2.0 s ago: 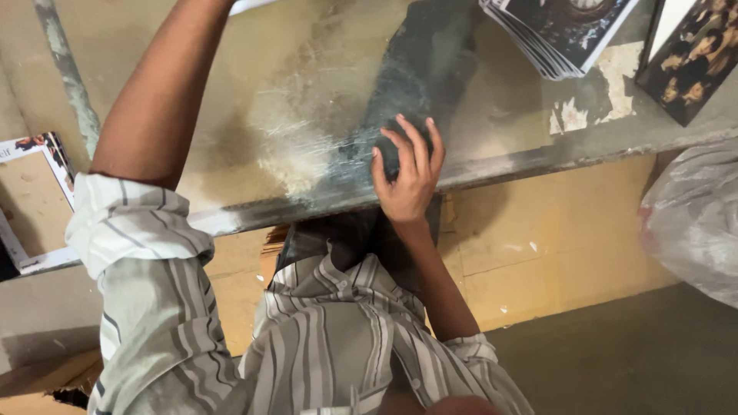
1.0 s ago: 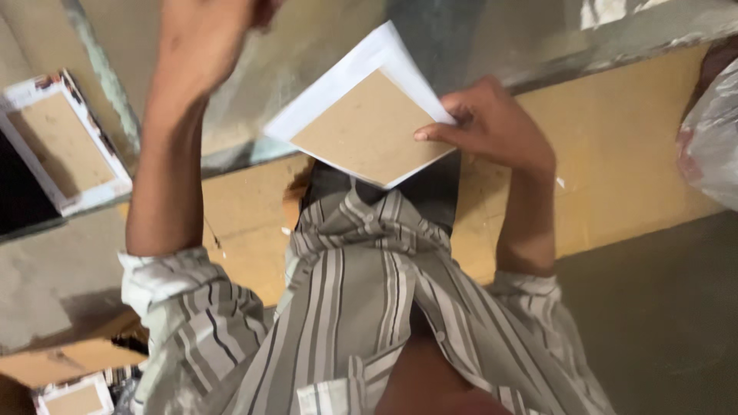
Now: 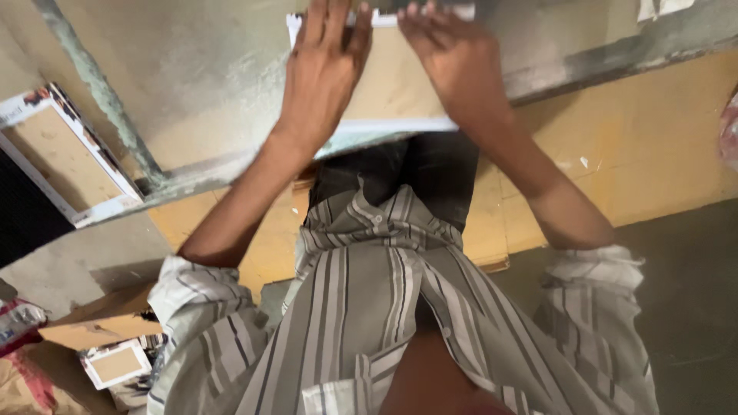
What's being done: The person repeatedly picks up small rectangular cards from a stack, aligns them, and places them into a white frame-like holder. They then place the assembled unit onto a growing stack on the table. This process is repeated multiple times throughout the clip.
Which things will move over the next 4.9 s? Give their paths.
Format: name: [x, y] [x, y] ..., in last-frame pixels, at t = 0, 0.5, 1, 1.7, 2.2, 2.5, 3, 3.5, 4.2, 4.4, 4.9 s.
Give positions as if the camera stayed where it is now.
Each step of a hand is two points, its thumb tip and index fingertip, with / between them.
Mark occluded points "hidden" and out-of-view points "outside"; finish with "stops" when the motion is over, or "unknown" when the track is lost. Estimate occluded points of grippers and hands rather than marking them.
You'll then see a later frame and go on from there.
cardboard panel with white printed paper cover: [381, 71] [373, 76] [366, 68] [357, 91] [365, 85] [375, 99] [395, 101] [399, 68] [394, 63] [385, 62] [392, 56]
left hand: [345, 49]/[358, 9] [352, 62]/[363, 37] [401, 67]/[384, 25] [357, 39]/[326, 21] [344, 39]/[311, 68] [302, 90]/[321, 72] [351, 92]/[388, 63] [357, 61]/[378, 29] [407, 80]/[388, 41] [393, 94]/[337, 26] outside
right hand: [416, 40]/[404, 20] [384, 67]/[389, 39] [402, 85]/[462, 7] [355, 114]/[437, 17] [384, 103]/[491, 40] [423, 127]/[422, 97] [425, 88]/[430, 59] [429, 45]/[423, 22] [418, 78]/[470, 17] [421, 73]/[488, 10] [372, 109]/[417, 37]

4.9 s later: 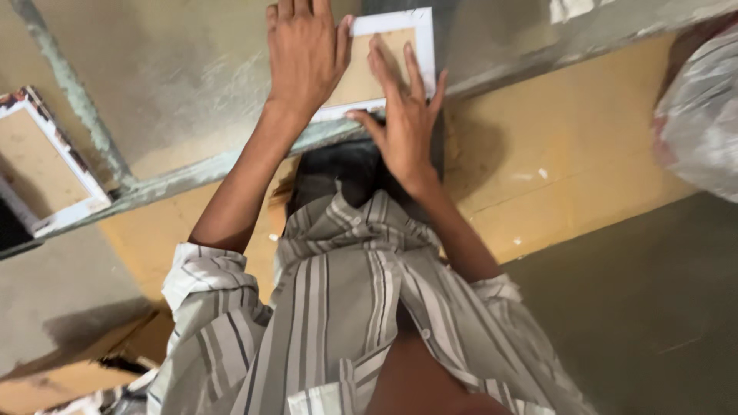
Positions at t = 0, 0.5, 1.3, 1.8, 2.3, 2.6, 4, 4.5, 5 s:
cardboard panel with white printed paper cover: [360, 67] [367, 94] [371, 89] [372, 92] [369, 94] [359, 97] [356, 111] [350, 100] [335, 119]
left hand: [349, 18]/[323, 4] [330, 63]/[342, 83] [320, 23]/[338, 58] [329, 30]/[342, 47] [334, 29]/[351, 35] [329, 31]/[323, 53] [328, 64]/[332, 56] unknown
right hand: [345, 115]/[380, 49] [408, 89]/[423, 49] [428, 19]/[413, 42] [418, 21]/[406, 40] [404, 35]/[405, 32] [403, 53]/[401, 33] [359, 96]/[351, 49] [355, 83]/[376, 49] [339, 83]/[411, 17]

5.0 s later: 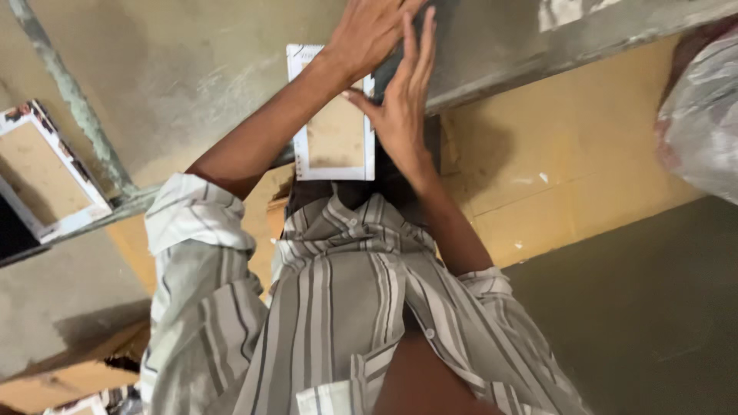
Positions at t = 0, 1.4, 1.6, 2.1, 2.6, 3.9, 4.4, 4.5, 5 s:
cardboard panel with white printed paper cover: [334, 118] [365, 74] [365, 70] [363, 80] [352, 100] [347, 104] [332, 105] [322, 96] [345, 88]
right hand: [339, 80]/[414, 11] [425, 35]/[393, 27] [447, 22]/[403, 12] [429, 42]/[412, 49] [391, 49]/[382, 31] [354, 108]/[353, 57] [343, 97]/[417, 27] [333, 93]/[412, 22] [327, 142]/[388, 41]

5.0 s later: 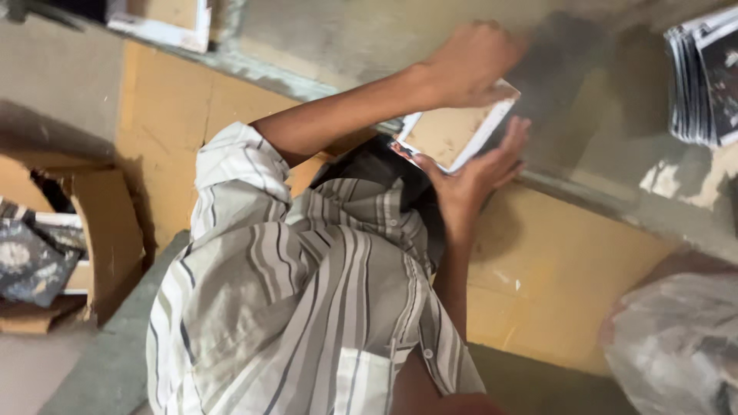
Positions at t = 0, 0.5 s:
cardboard panel with white printed paper cover: [452, 127] [187, 43]
left hand: [510, 89]/[509, 47] [224, 55]/[196, 29]
right hand: [411, 157]/[518, 120] [478, 145]/[549, 149]

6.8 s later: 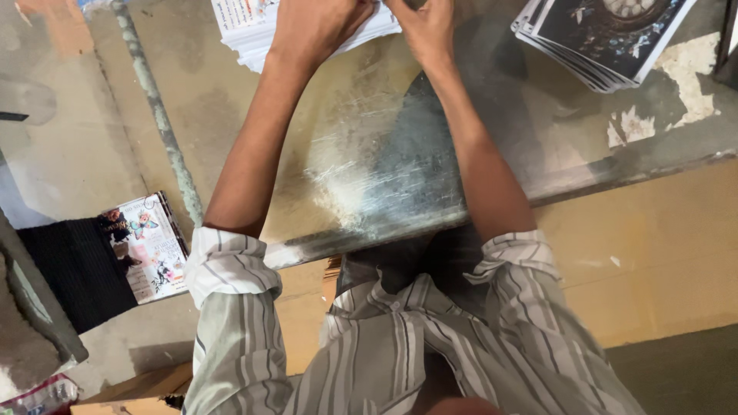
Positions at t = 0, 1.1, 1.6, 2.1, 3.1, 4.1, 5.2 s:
cardboard panel with white printed paper cover: hidden hidden hidden [358, 236] [391, 201] [380, 205] [390, 222]
right hand: outside/[412, 14] [369, 16]/outside unknown

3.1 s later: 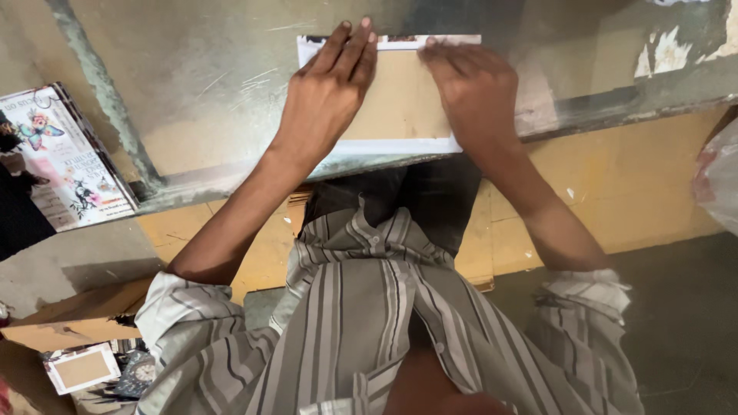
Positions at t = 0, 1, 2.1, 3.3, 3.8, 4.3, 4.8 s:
cardboard panel with white printed paper cover: [394, 97] [381, 101] [393, 125] [396, 101] [401, 124] [445, 99] [421, 102]
left hand: [350, 77]/[367, 39] [379, 51]/[357, 11] [356, 111]/[394, 84] [271, 81]/[268, 59] [374, 97]/[355, 109] [401, 76]/[414, 86] [391, 31]/[379, 89]
right hand: [431, 66]/[427, 51] [357, 136]/[442, 48] [440, 116]/[443, 86] [416, 123]/[504, 58] [397, 144]/[487, 68] [494, 83]/[479, 68] [465, 85]/[455, 75]

